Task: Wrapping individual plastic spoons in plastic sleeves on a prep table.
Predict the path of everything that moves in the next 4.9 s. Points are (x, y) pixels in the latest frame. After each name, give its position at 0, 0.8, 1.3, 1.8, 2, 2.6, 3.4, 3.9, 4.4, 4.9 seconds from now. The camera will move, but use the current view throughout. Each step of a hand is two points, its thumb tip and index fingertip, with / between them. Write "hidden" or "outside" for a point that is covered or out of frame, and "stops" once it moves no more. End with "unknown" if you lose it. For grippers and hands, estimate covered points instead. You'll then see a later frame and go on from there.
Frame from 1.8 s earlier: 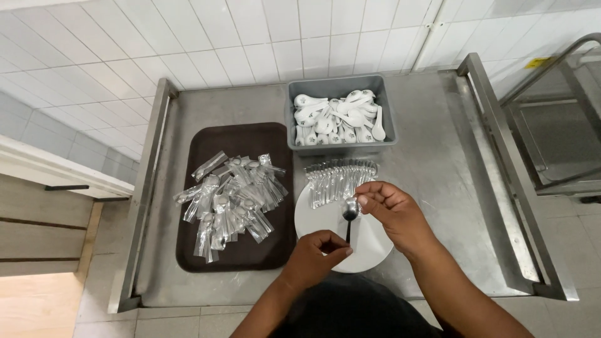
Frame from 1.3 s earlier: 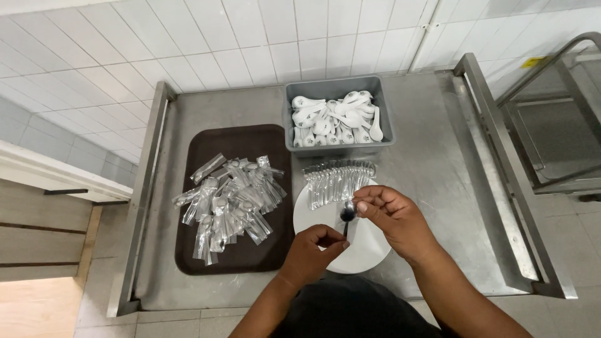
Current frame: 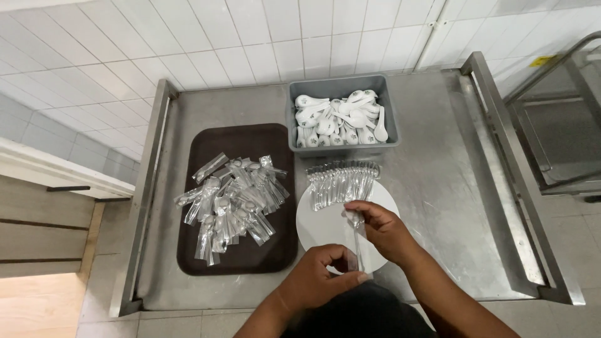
metal spoon in clear sleeve: (357, 238) (348, 230) (346, 223) (352, 231) (352, 234) (354, 234) (345, 241) (340, 227) (344, 228) (346, 229)
left hand: (367, 277)/(354, 276) (346, 270)/(352, 219) (347, 247)/(350, 227) (354, 267)/(357, 265) (357, 269)/(358, 267) (358, 270)/(361, 266) (354, 260)/(361, 238) (318, 222)/(340, 209) (346, 241)/(347, 244) (351, 250)/(354, 238)
right hand: (360, 227)/(347, 208) (360, 242)/(350, 247) (352, 241)/(340, 225) (366, 229)/(355, 202) (362, 228)/(350, 204) (358, 224)/(350, 204) (348, 235)/(340, 231) (347, 242)/(339, 232) (352, 239)/(340, 224) (356, 235)/(361, 227)

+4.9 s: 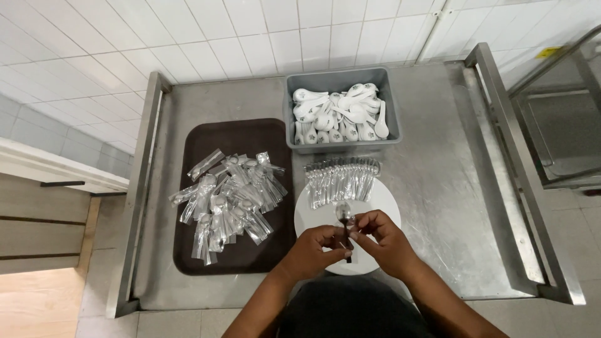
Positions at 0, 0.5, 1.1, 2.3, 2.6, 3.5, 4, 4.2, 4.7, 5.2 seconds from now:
metal spoon in clear sleeve: (346, 230) (352, 226) (346, 231) (345, 229) (346, 228) (344, 225) (348, 224) (347, 224) (344, 235) (356, 241)
left hand: (351, 252)/(354, 239) (350, 238)/(347, 233) (340, 226)/(337, 221) (339, 229)/(337, 223) (339, 232)/(340, 223) unknown
right hand: (355, 236)/(360, 228) (356, 232)/(350, 226) (351, 237)/(346, 230) (351, 234)/(346, 228) (351, 234)/(347, 223) (349, 228)/(347, 219) (353, 228)/(350, 219) (352, 227)/(349, 218) (349, 239)/(346, 231) (373, 224)/(353, 216)

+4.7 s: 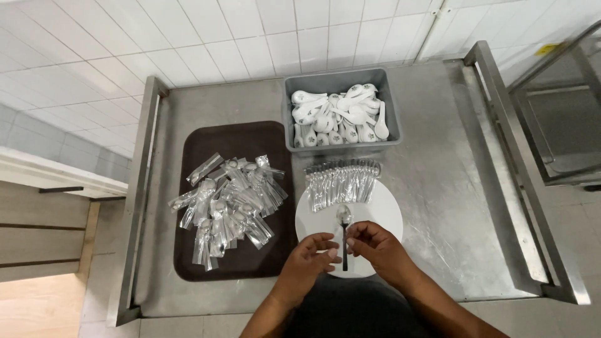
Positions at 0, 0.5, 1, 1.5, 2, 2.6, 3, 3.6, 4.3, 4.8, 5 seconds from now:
metal spoon in clear sleeve: (345, 238) (357, 243) (359, 242) (356, 232) (355, 238) (351, 232) stops
left hand: (334, 249)/(334, 238) (354, 269)/(351, 261) (353, 262)/(364, 255) (357, 266)/(358, 263) (354, 269)/(360, 265) (341, 249)/(355, 248) (348, 257)/(355, 248) (351, 261)/(353, 248) stops
right hand: (350, 241)/(347, 233) (374, 226)/(354, 217) (358, 221)/(356, 217) (368, 213)/(360, 211) (365, 215)/(348, 208) (357, 220)/(354, 216) (363, 218)/(355, 213) stops

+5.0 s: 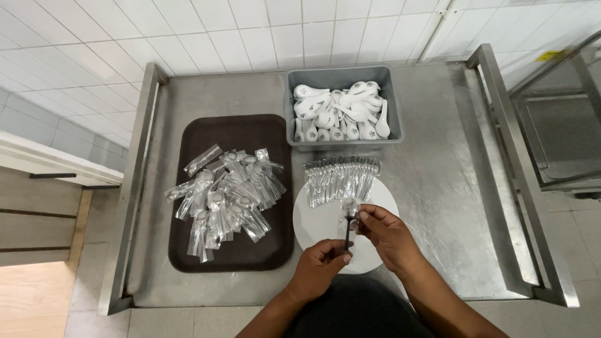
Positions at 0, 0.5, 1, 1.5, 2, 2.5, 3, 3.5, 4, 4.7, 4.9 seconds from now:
metal spoon in clear sleeve: (348, 224) (347, 224) (345, 224) (338, 229) (340, 233) (344, 225) (351, 222) (348, 219) (336, 227) (338, 223) (339, 222)
left hand: (349, 257)/(351, 245) (348, 257)/(351, 243) (346, 257)/(347, 244) (337, 262)/(340, 249) (338, 267)/(339, 255) (341, 259)/(342, 249) (331, 243)/(329, 229) (320, 223)/(317, 208) (303, 233)/(303, 222) (304, 226)/(304, 220) (306, 227)/(306, 219)
right hand: (363, 216)/(356, 210) (362, 215)/(356, 209) (359, 215)/(352, 209) (352, 224)/(348, 214) (352, 234)/(347, 223) (368, 216)/(358, 205) (382, 214)/(371, 203) (386, 224)/(377, 221) (372, 232)/(366, 225) (374, 229)/(368, 220) (374, 227)/(369, 219)

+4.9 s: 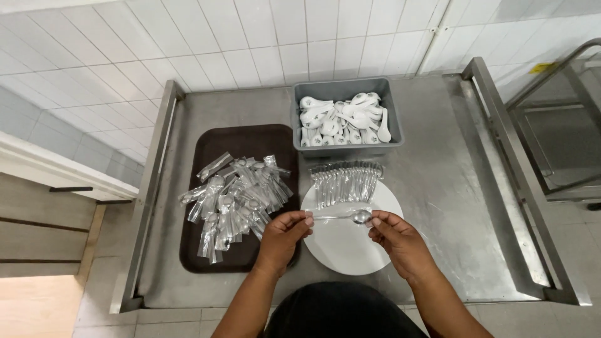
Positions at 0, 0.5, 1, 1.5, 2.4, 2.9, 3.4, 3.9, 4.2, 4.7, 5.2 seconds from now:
metal spoon in clear sleeve: (342, 217) (346, 217) (348, 214) (355, 228) (354, 223) (365, 231) (356, 233) (387, 190) (382, 187) (376, 187) (375, 187)
left hand: (310, 220)/(310, 214) (314, 221)/(313, 215) (317, 220)/(315, 214) (321, 227)/(326, 227) (325, 233)/(326, 237) (365, 265)/(363, 264) (355, 264)/(354, 263) (326, 275)/(321, 265) (299, 293)/(293, 283) (304, 291)/(298, 279) (301, 293)/(294, 282)
right hand: (376, 221)/(370, 214) (380, 221)/(373, 212) (383, 220)/(375, 211) (388, 224)/(381, 222) (381, 217)/(374, 211) (371, 210)/(363, 205) (360, 238)/(357, 226) (392, 196)/(390, 191) (385, 186)/(390, 181) (381, 187)/(387, 181) (380, 188)/(384, 183)

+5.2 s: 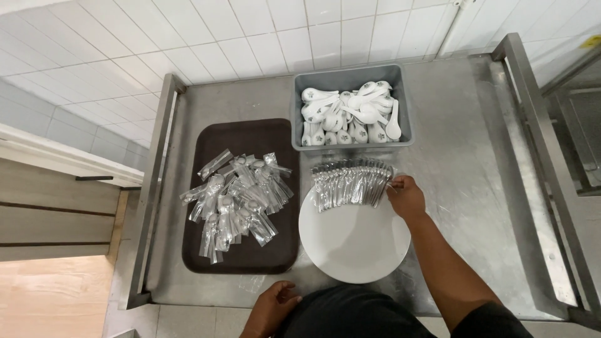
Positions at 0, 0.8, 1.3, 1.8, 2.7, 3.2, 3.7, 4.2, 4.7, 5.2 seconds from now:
metal spoon in clear sleeve: hidden hidden hidden (258, 225) (332, 234) (379, 259) (352, 250) (344, 251) (359, 248) (383, 249)
left hand: (300, 299)/(294, 286) (289, 281)/(288, 275) (262, 247)/(258, 238) (263, 228)/(261, 231) (331, 256)/(321, 243) (364, 283)/(358, 265) (322, 252)/(318, 228) (319, 256)/(314, 236) (322, 254)/(321, 235) (349, 259)/(345, 250)
right hand: (389, 188)/(395, 181) (420, 247)/(422, 241) (427, 249)/(422, 242) (422, 249)/(422, 240) (486, 233)/(481, 228) (393, 237)/(386, 225) (389, 256)/(385, 239) (383, 255)/(381, 241) (403, 253)/(394, 235) (427, 254)/(419, 236)

